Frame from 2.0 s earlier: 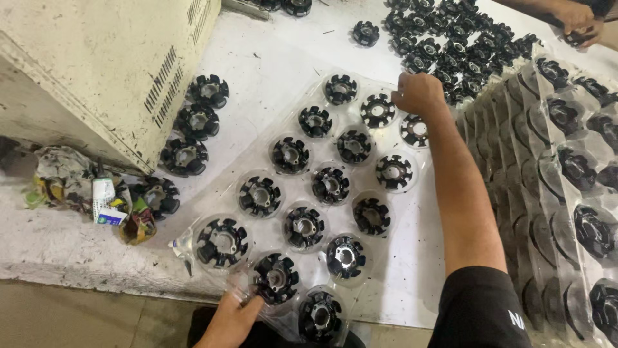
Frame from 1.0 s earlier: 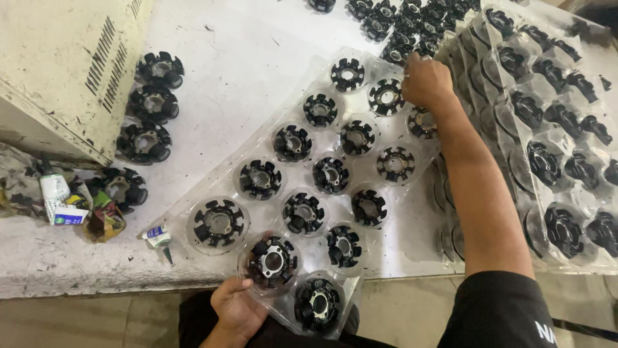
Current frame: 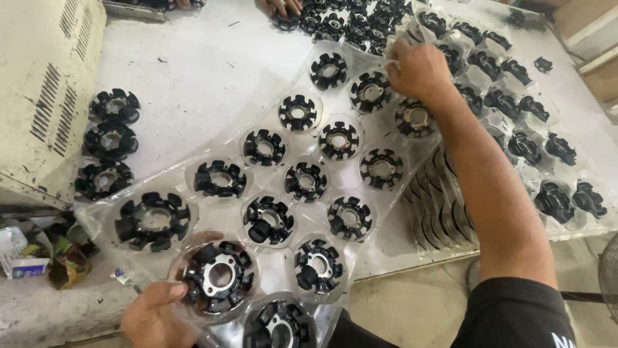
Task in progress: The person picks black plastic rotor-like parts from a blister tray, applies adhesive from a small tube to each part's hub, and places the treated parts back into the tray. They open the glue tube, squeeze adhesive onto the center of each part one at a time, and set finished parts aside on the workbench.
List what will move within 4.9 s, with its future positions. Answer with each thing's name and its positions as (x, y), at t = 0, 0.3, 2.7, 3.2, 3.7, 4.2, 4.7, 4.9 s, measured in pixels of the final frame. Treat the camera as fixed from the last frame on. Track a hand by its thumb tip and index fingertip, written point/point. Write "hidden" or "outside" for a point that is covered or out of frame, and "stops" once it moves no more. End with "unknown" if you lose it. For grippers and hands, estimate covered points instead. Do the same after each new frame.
clear blister tray of black rotors: (305, 182) (333, 163) (578, 178) (582, 184) (598, 186) outside outside outside
left hand: (180, 285)/(206, 237) (181, 286)/(217, 227) (394, 79)/(419, 79) (409, 130)/(430, 115) unknown
right hand: (393, 65)/(399, 57) (449, 36)/(461, 26) outside outside outside outside outside outside

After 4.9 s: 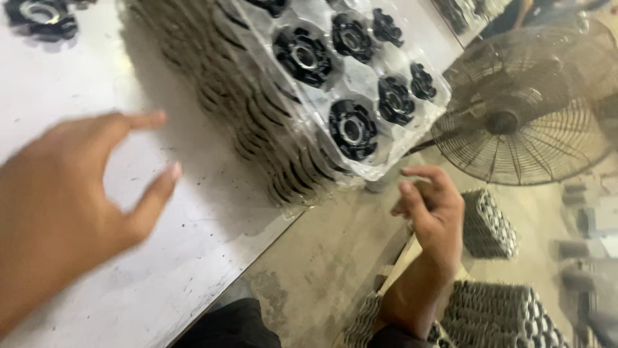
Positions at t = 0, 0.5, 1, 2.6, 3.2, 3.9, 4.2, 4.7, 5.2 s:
left hand: (157, 178)/(142, 133) outside outside unknown
right hand: (408, 182)/(409, 169) (146, 268)/(138, 248) outside outside outside outside outside outside outside

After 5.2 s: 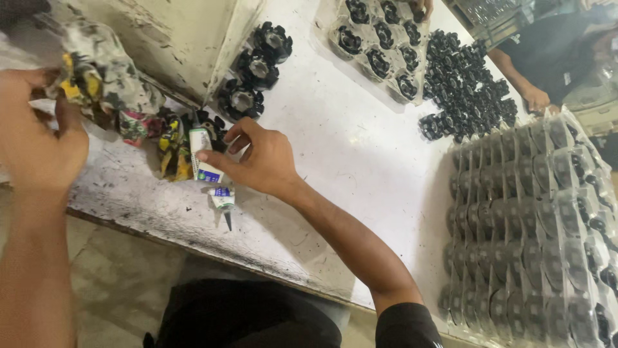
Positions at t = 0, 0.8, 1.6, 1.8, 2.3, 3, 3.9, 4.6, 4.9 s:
long white and blue glue tube: (203, 155) (155, 171) (150, 203) (148, 213) (110, 223) (118, 241) hidden (172, 291) (184, 293)
small rolled-up glue tube: (223, 198) hidden hidden hidden (217, 231) (97, 145) stops
stained multicoloured rag: (111, 92) (99, 122) (114, 153) (119, 166) (65, 205) (56, 215) (146, 290) (128, 273) (152, 273)
left hand: (58, 103)/(50, 84) (91, 159)/(86, 135) (108, 189)/(93, 174) (107, 202)/(92, 196) (46, 240)/(14, 253) (49, 240)/(16, 247) (164, 308)/(147, 322) (113, 268)/(91, 271) (143, 271)/(123, 266)
right hand: (206, 159)/(229, 140) (164, 179)/(160, 157) (172, 204)/(154, 188) (165, 215)/(153, 195) (212, 237)/(222, 217) (165, 224)/(175, 219) (217, 244)/(215, 221) (215, 297)/(198, 277) (185, 326)/(182, 305)

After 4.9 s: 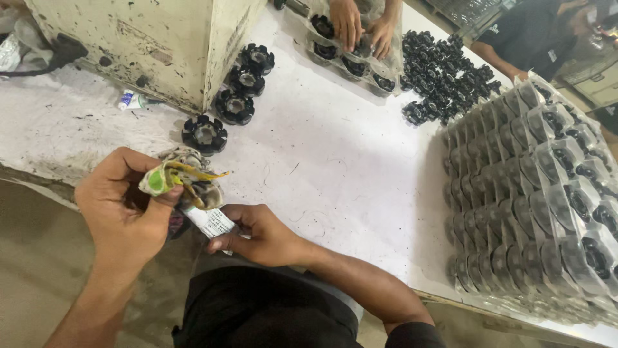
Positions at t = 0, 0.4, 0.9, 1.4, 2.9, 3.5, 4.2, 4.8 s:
long white and blue glue tube: (210, 221) (207, 225) (210, 233) (212, 233) (231, 235) (235, 224) (241, 217) (233, 220)
stained multicoloured rag: (183, 182) (172, 182) (186, 197) (182, 192) (219, 183) (228, 168) (218, 166) (217, 161)
left hand: (176, 178)/(162, 175) (172, 182)/(157, 186) (175, 193)/(161, 194) (171, 193)/(154, 195) (218, 173)/(205, 172) (223, 158)/(208, 154) (220, 152)/(207, 150) (212, 151)/(213, 134)
right hand: (214, 247)/(210, 235) (214, 244)/(210, 245) (215, 251)/(216, 250) (230, 235)/(227, 252) (231, 268)/(235, 258) (244, 251)/(241, 257) (258, 234)/(251, 219) (249, 275)/(247, 263)

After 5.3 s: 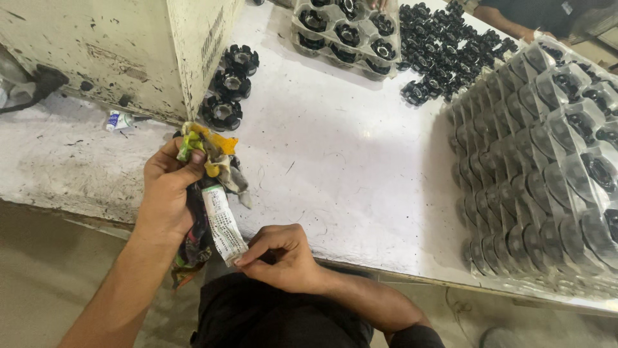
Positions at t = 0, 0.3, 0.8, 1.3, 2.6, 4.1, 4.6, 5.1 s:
long white and blue glue tube: (223, 222) (224, 224) (226, 203) (243, 209) (241, 269) (274, 230) (274, 234) (274, 238)
stained multicoloured rag: (206, 172) (206, 170) (200, 160) (237, 166) (220, 208) (226, 216) (224, 220) (222, 221)
left hand: (203, 159)/(198, 148) (206, 157)/(202, 151) (194, 145)/(185, 143) (235, 157)/(217, 155) (205, 214)/(190, 213) (225, 217)/(211, 209) (221, 220)/(210, 210) (219, 219)/(204, 214)
right hand: (242, 266)/(240, 261) (249, 265)/(237, 268) (255, 238)/(253, 238) (253, 229)/(267, 221) (257, 305)/(249, 287) (276, 235)/(285, 231) (276, 239)/(293, 229) (278, 242)/(297, 231)

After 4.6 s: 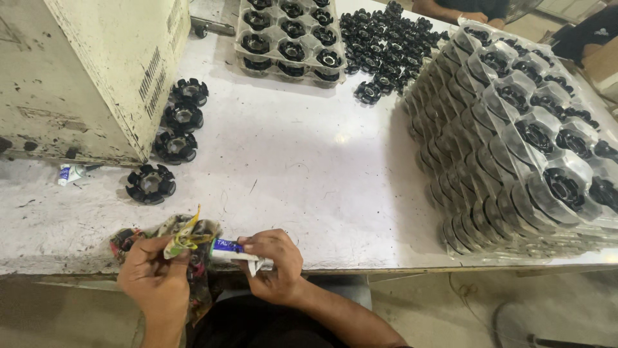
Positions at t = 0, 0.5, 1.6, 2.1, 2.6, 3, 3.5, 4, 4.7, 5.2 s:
long white and blue glue tube: (235, 251) (234, 255) (255, 241) (298, 233) (339, 223) (357, 229) (359, 235) (352, 229) (345, 222) (336, 218)
stained multicoloured rag: (183, 246) (179, 248) (90, 203) (89, 164) (111, 176) stops
clear blister tray of black rotors: (291, 21) (291, 21) (291, 21) (291, 21) (291, 21) (321, 147) (319, 137) (319, 129) stops
black rotor with metal hub: (255, 43) (255, 43) (255, 43) (255, 43) (255, 43) (255, 43) (255, 43) (255, 43) (265, 235) (240, 184)
left hand: (185, 247)/(172, 240) (180, 247)/(164, 245) (66, 195)/(47, 183) (107, 180)/(112, 164) (130, 216)/(133, 199) (310, 283)/(323, 262) (294, 244)/(313, 228) (273, 234)/(272, 210) (269, 245)/(262, 232) (230, 178)/(243, 148)
right hand: (240, 256)/(250, 242) (241, 258)/(253, 244) (265, 246)/(262, 234) (310, 237)/(304, 228) (351, 230)/(341, 219) (370, 235)/(358, 222) (374, 241)/(364, 228) (360, 237)/(357, 222) (355, 229)/(352, 214) (337, 227)/(350, 212)

